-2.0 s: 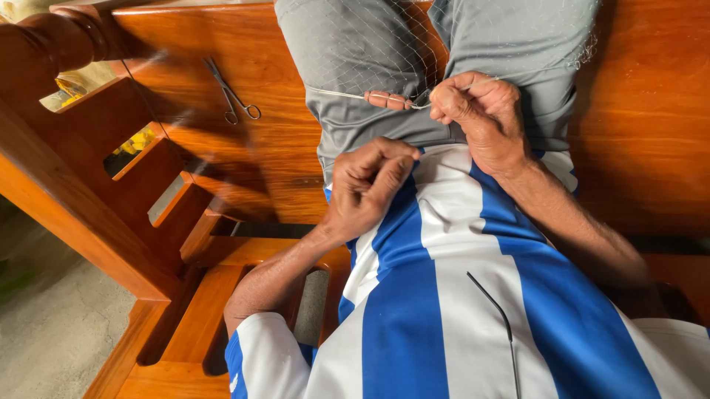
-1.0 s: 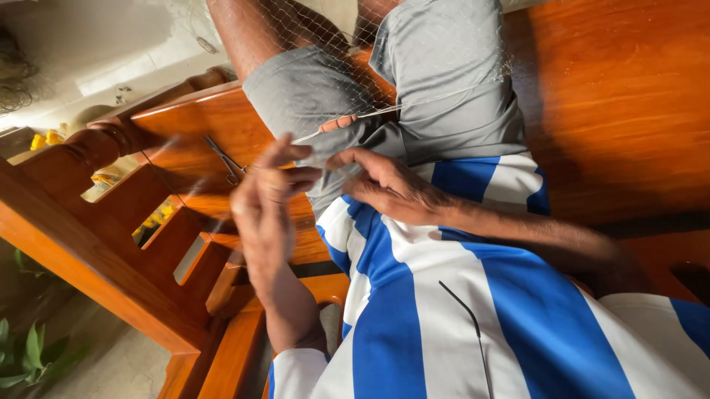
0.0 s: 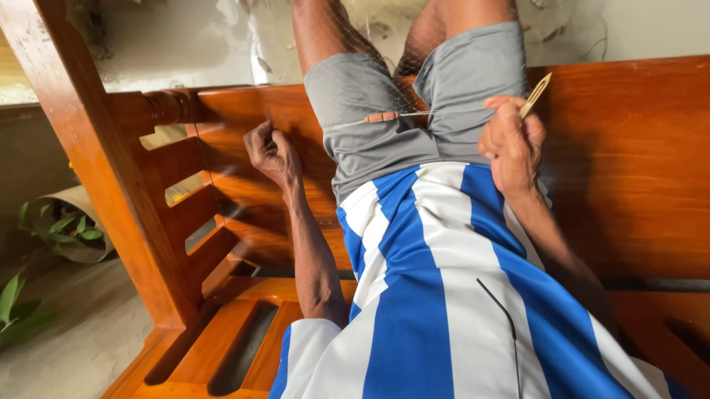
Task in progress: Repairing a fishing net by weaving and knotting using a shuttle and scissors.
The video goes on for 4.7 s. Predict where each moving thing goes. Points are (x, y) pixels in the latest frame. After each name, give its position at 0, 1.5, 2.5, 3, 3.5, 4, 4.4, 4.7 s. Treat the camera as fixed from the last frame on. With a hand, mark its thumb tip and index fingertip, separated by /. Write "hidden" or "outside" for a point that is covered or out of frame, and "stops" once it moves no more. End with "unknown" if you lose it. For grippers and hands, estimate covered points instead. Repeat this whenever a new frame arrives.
metal scissors: hidden (415, 168) (387, 153) (362, 138) (261, 137) (272, 140) stops
wooden netting shuttle: (530, 101) (509, 143) hidden hidden (467, 128) (465, 179) (465, 200) (440, 213)
fishing net with weighted line: (405, 83) (405, 83) (405, 83) (405, 83) (405, 83) (410, 96) (413, 107) (408, 122)
left hand: (274, 132)/(271, 125) (403, 189)/(411, 172) (369, 178)/(390, 164) (353, 166)/(365, 148) (283, 157)/(270, 152) (330, 147)/(328, 158) (380, 135)/(391, 133) (348, 145)/(350, 128)
right hand: (504, 107)/(489, 102) (476, 146)/(466, 127) (453, 210)/(470, 231) (465, 190)/(470, 211) (466, 104)/(465, 112) (467, 140)/(469, 154) (457, 158)/(461, 165) (426, 169)/(430, 175)

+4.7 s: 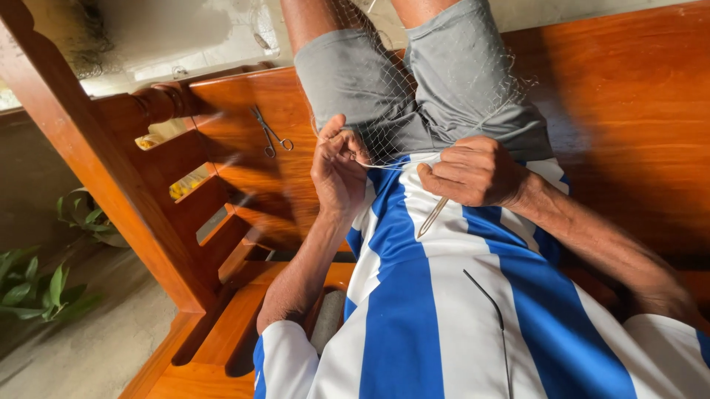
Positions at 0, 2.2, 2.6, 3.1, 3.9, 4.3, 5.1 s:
wooden netting shuttle: (435, 214) hidden (686, 64) (595, 70) hidden hidden (585, 112)
fishing net with weighted line: (402, 111) outside (435, 70) (419, 94) (422, 95) (421, 88) (428, 90)
left hand: (341, 138)/(342, 119) (178, 27)/(188, 24) (322, 114)/(322, 95) (327, 114)/(310, 89) (306, 66)/(342, 55) (311, 89)/(337, 89) (362, 130)/(374, 126)

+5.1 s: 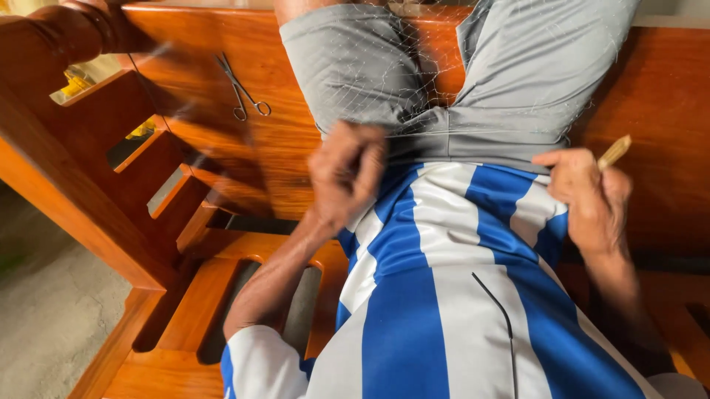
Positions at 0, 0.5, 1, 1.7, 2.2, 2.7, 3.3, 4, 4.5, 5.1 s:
metal scissors: (240, 89) (240, 89) (240, 89) (241, 85) (325, 104) (460, 134) (448, 138) (411, 147) (388, 110) (390, 98)
wooden netting shuttle: (610, 155) (566, 139) (556, 100) (564, 104) (496, 145) (528, 123) (508, 108) (486, 91) hidden hidden
fishing net with weighted line: (433, 78) (433, 78) (433, 78) (433, 78) (433, 78) (426, 54) (424, 62) (433, 59) (434, 46) (434, 46)
left hand: (370, 142)/(384, 138) (410, 146)/(423, 141) (322, 104)/(325, 92) (244, 96)/(235, 89) (330, 128)/(339, 112) (444, 144)/(460, 126) (446, 143)/(455, 128) (410, 166)/(411, 114) (395, 135)/(391, 95) (396, 127)/(393, 84)
right hand: (587, 162)/(544, 166) (524, 135)/(497, 144) (502, 102)/(478, 98) (505, 106)/(489, 100) (445, 145)/(425, 117) (491, 101)/(463, 105) (475, 92)/(456, 121) (433, 98)/(419, 96) (552, 341)/(539, 360) (596, 284)/(609, 313)

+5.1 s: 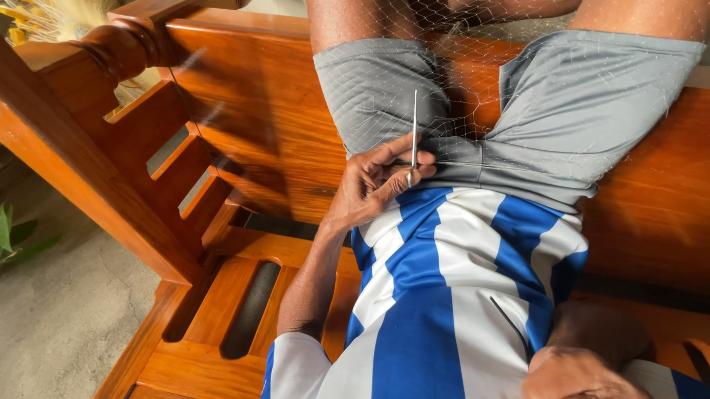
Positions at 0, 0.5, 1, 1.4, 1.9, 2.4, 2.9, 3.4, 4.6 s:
metal scissors: (414, 140) (419, 161) (347, 176) (343, 177) (344, 155) (354, 150) (351, 144) (360, 136) (364, 138)
wooden netting shuttle: hidden (657, 308) (511, 166) (442, 98) (466, 101) (470, 105) (469, 107) (472, 108) (466, 109)
fishing net with weighted line: (466, 94) (466, 94) (466, 94) (434, 87) (435, 87) (435, 86) (435, 86) (439, 85) (432, 87)
left hand: (418, 177)/(418, 134) (406, 188)/(422, 159) (329, 208)/(360, 175) (320, 207)/(362, 170) (325, 188)/(358, 154) (338, 175)/(367, 149) (336, 170)/(365, 144) (345, 163)/(365, 141) (346, 164)/(365, 137)
right hand: (588, 374)/outside (600, 282)/(606, 294) (400, 116)/(401, 94) (392, 108)/(394, 109) (405, 112)/(410, 106) (411, 114)/(414, 113) (411, 118)/(415, 117) (414, 121)/(417, 121) (411, 123)/(415, 124)

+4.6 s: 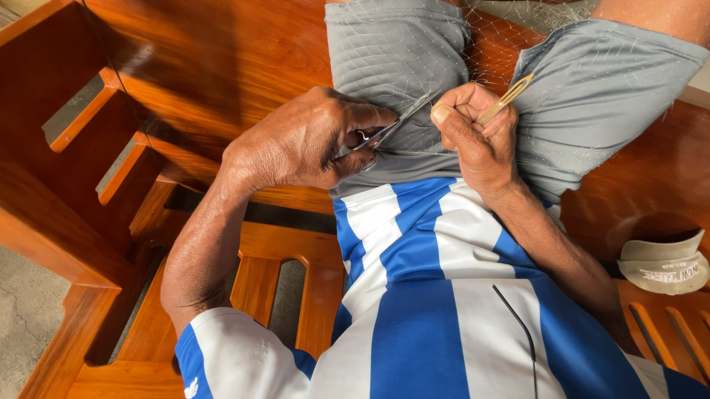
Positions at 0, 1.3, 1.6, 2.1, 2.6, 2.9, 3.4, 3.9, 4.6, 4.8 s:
metal scissors: (393, 126) (389, 126) (390, 126) (368, 158) (343, 146) (344, 130) (343, 147) (389, 161) (377, 139) (356, 121)
wooden netting shuttle: (501, 103) (500, 105) (500, 102) (558, 85) (484, 98) (447, 105) (500, 88) (509, 71) (520, 83) (498, 78)
fishing net with weighted line: (455, 70) (453, 72) (454, 71) (451, 81) (451, 81) (400, 81) (422, 87) (430, 82) (431, 86) (418, 80)
left hand: (368, 156)/(392, 125) (359, 150)/(395, 122) (362, 149)/(397, 122) (347, 194)/(367, 173) (335, 189)/(356, 147) (343, 172)/(355, 130) (340, 195)/(352, 152) (376, 212)/(394, 171) (376, 192)/(388, 139) (363, 173)/(371, 115)
right hand: (435, 111)/(438, 112) (439, 112)/(442, 118) (441, 110)/(443, 119) (481, 108)/(474, 81) (401, 73)/(415, 52) (405, 70)/(410, 61) (443, 83)/(440, 88) (451, 82)/(452, 88) (449, 85)/(436, 74) (423, 86)/(419, 81)

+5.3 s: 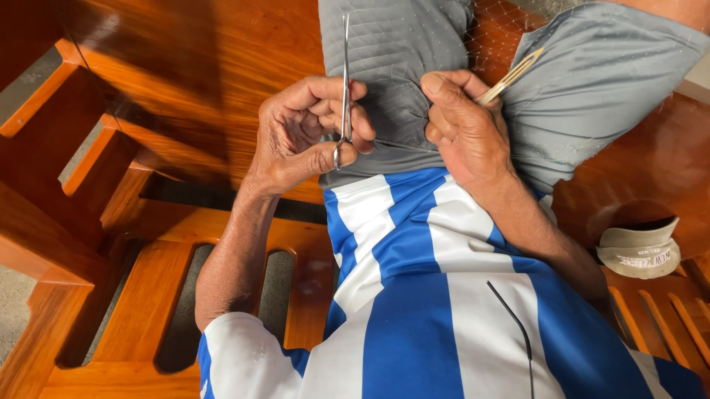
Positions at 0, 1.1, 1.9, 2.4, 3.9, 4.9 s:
metal scissors: (345, 96) (336, 93) (353, 99) (351, 96) (382, 118) (374, 121)
wooden netting shuttle: (507, 80) (530, 76) (495, 77) (506, 79) (499, 78) (508, 77)
left hand: (355, 155)/(361, 93) (346, 143)/(351, 87) (359, 151)/(366, 88) (358, 147)/(365, 87) (371, 170)/(386, 120) (346, 160)/(375, 122)
right hand: (432, 81)/(433, 82) (455, 57)/(450, 58) (424, 80)/(421, 87) (438, 78)/(433, 83) (434, 78)/(428, 90) (441, 73)/(432, 81)

